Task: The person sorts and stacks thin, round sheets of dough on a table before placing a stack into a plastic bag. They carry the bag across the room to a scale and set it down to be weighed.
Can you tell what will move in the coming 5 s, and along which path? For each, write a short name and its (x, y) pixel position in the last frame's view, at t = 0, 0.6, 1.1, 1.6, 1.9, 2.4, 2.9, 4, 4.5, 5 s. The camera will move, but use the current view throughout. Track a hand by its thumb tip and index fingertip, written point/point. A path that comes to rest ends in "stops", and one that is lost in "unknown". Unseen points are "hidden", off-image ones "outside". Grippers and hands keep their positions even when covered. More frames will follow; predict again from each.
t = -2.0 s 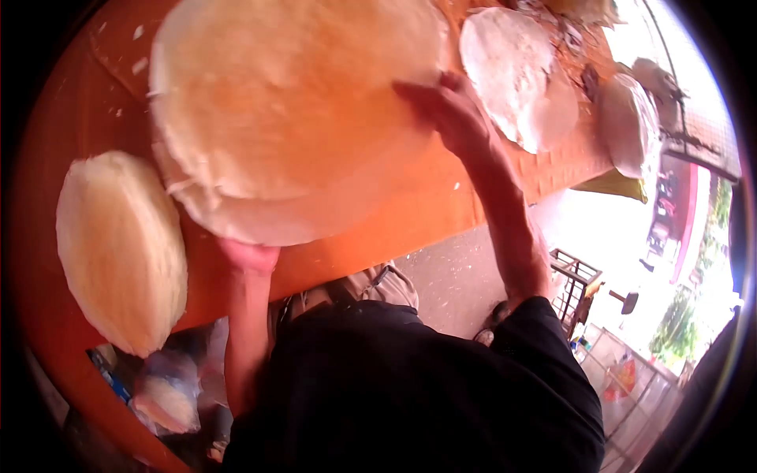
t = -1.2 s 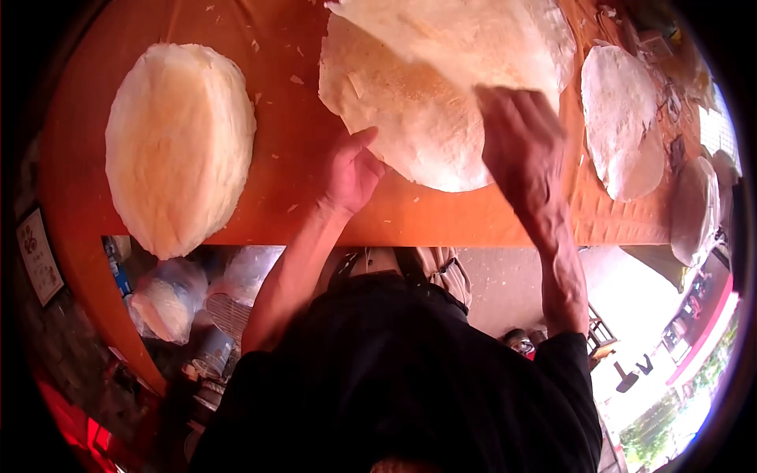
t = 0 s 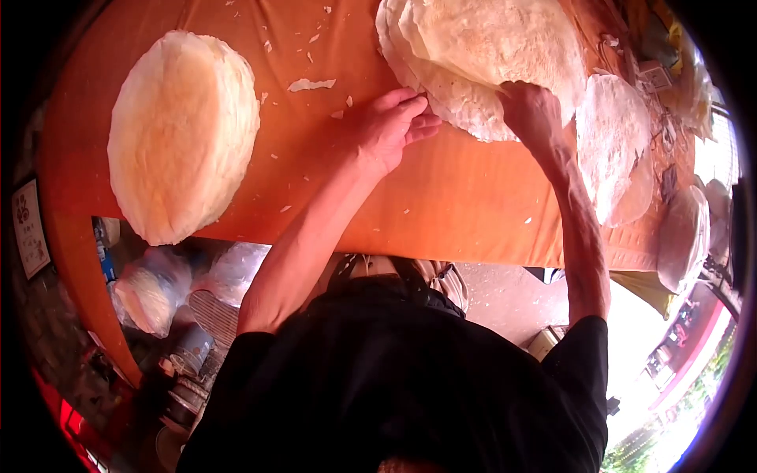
thin stack of round dough sheets: (485, 53) (488, 59) (485, 78) (428, 111) (427, 91) (408, 107) (438, 130) (161, 151) hidden hidden
left hand: (423, 100)/(422, 97) (456, 91)/(457, 84) (451, 103)/(454, 94) (375, 154)/(380, 148) (350, 161)/(367, 156) (349, 169)/(372, 164) (310, 133)/(330, 117) (106, 215)/(107, 202) (116, 202)/(97, 193) (157, 182)/(138, 169)
right hand: (509, 92)/(509, 98) (479, 99)/(483, 90) (566, 70)/(574, 78) unknown

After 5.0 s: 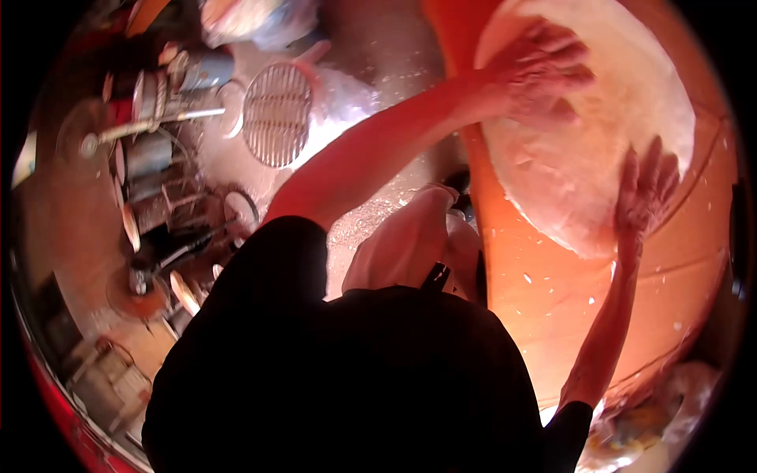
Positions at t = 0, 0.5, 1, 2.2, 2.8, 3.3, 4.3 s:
thick stack of round dough sheets: (585, 124) (585, 124) (585, 124) (585, 124) (578, 140) (575, 137) (570, 148)
round slatted metal rack: (278, 115) (278, 115) (271, 111) outside outside outside outside
left hand: (570, 117)/(589, 82) (326, 139)/(328, 137) (304, 152)/(302, 150) outside (521, 40)/(519, 42) (519, 41)/(513, 39) (512, 38)/(518, 39)
right hand: (631, 155)/(658, 140) (637, 160)/(657, 142) (644, 170)/(656, 146) (634, 159)/(658, 141) (666, 184)/(661, 179) (671, 175)/(663, 167) (674, 176)/(664, 162)

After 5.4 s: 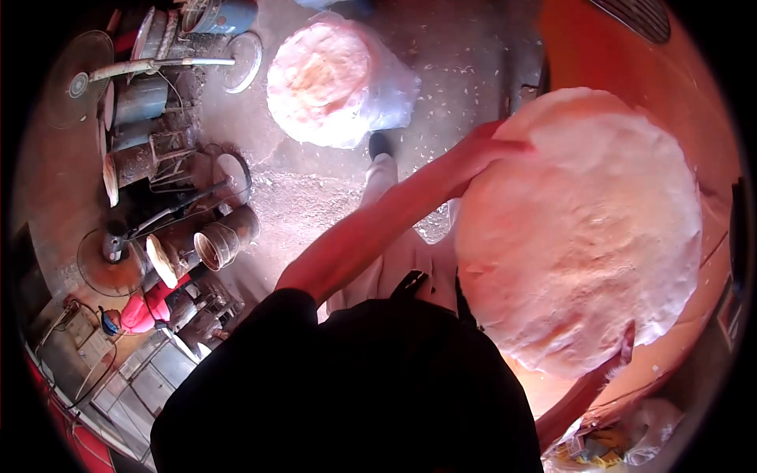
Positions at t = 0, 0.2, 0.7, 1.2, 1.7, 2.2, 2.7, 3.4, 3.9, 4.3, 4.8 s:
thick stack of round dough sheets: (580, 231) (505, 176) (293, 85) (308, 85) stops
large clear plastic bag: (367, 89) (367, 89) (367, 89) (367, 89) (368, 112) (369, 121) (369, 123) (336, 155) (327, 150) stops
left hand: (530, 149)/(539, 136) (381, 118)/(401, 111) (233, 92)/(250, 87) (252, 90)/(262, 91) (257, 96)/(264, 98) (272, 122)/(286, 122) (282, 126)/(296, 126) (336, 159)/(339, 160) (308, 153)/(304, 155) (279, 135)/(279, 138) (269, 124)/(263, 120)
right hand: (628, 333)/(625, 311) (606, 285)/(609, 256) (341, 43)/(343, 44) (366, 52)/(370, 54) (395, 99)/(392, 105) (370, 112)/(374, 118) (366, 137)/(365, 137) (360, 143)/(368, 144) (394, 105)/(403, 99) (410, 66)/(414, 65) (386, 26)/(392, 27)

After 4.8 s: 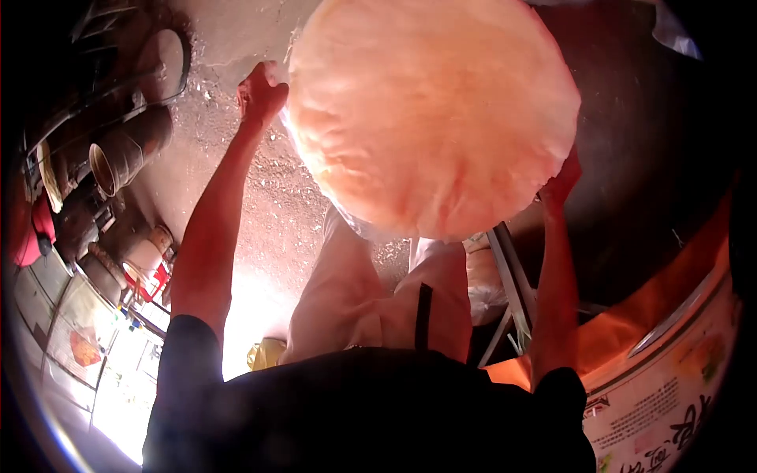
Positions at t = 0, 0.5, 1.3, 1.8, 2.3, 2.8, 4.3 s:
thick stack of round dough sheets: (432, 109) (432, 109) (432, 109) (429, 101) (454, 122) stops
large clear plastic bag: (361, 222) (366, 226) (436, 110) (425, 107) (436, 123) (443, 125) (394, 125)
left hand: (280, 82)/(272, 63) (304, 29)/(311, 26) outside (298, 18)/(334, 29) (288, 9)/(288, 10) outside (238, 134)/(242, 139)
right hand: (551, 144)/(550, 141) (561, 102)/(549, 91) (579, 81)/(579, 72) (551, 114)/(538, 102) (583, 137)/(576, 133) (608, 111)/(598, 115) (551, 218)/(550, 201)

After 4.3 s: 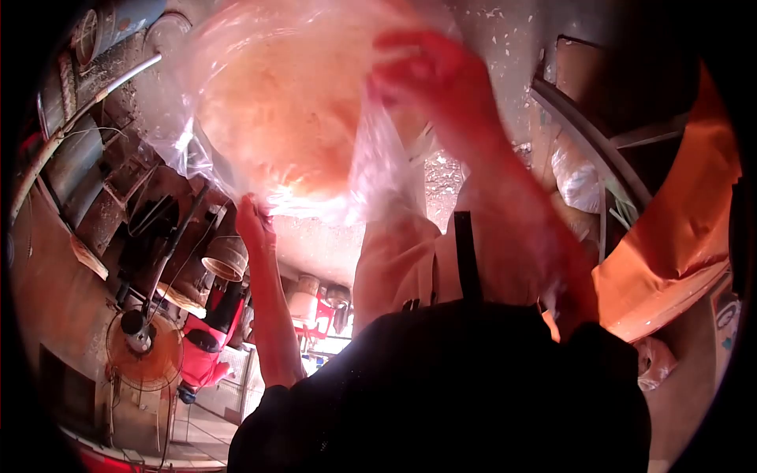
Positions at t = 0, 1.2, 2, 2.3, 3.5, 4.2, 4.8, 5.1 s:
round slatted metal rack: hidden hidden hidden hidden hidden hidden outside (291, 97)
large clear plastic bag: (302, 118) (293, 132) (329, 109) (330, 101) (357, 115) (380, 56) stops
left hand: (248, 198)/(253, 198) (255, 223)/(251, 206) (175, 103)/(151, 99) (241, 111)/(233, 104) (236, 169)/(210, 143) (289, 212)/(275, 188) (306, 225)/(295, 203) (302, 237)/(287, 220)
right hand: (379, 78)/(376, 61) (272, 74)/(283, 98) (432, 206)/(435, 174) (433, 133)/(424, 80) (429, 133)/(445, 98) unknown

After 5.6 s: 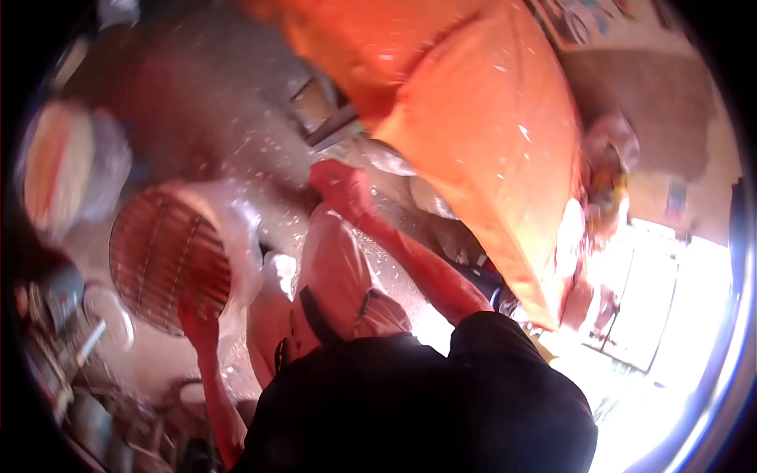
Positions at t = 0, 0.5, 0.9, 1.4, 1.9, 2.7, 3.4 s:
torn white dough sheet: (570, 236) (570, 236) (570, 235) (585, 210) (522, 30) hidden hidden
left hand: (206, 305)/(188, 291) (197, 273)/(191, 272) (197, 252)/(194, 249) (227, 228)/(223, 230) (181, 246)/(181, 247) (75, 156)/(78, 161) unknown
right hand: (321, 179)/(321, 174) (556, 222)/(554, 224) (544, 252)/(545, 255) (516, 204)/(520, 198) (311, 131)/(305, 125) unknown

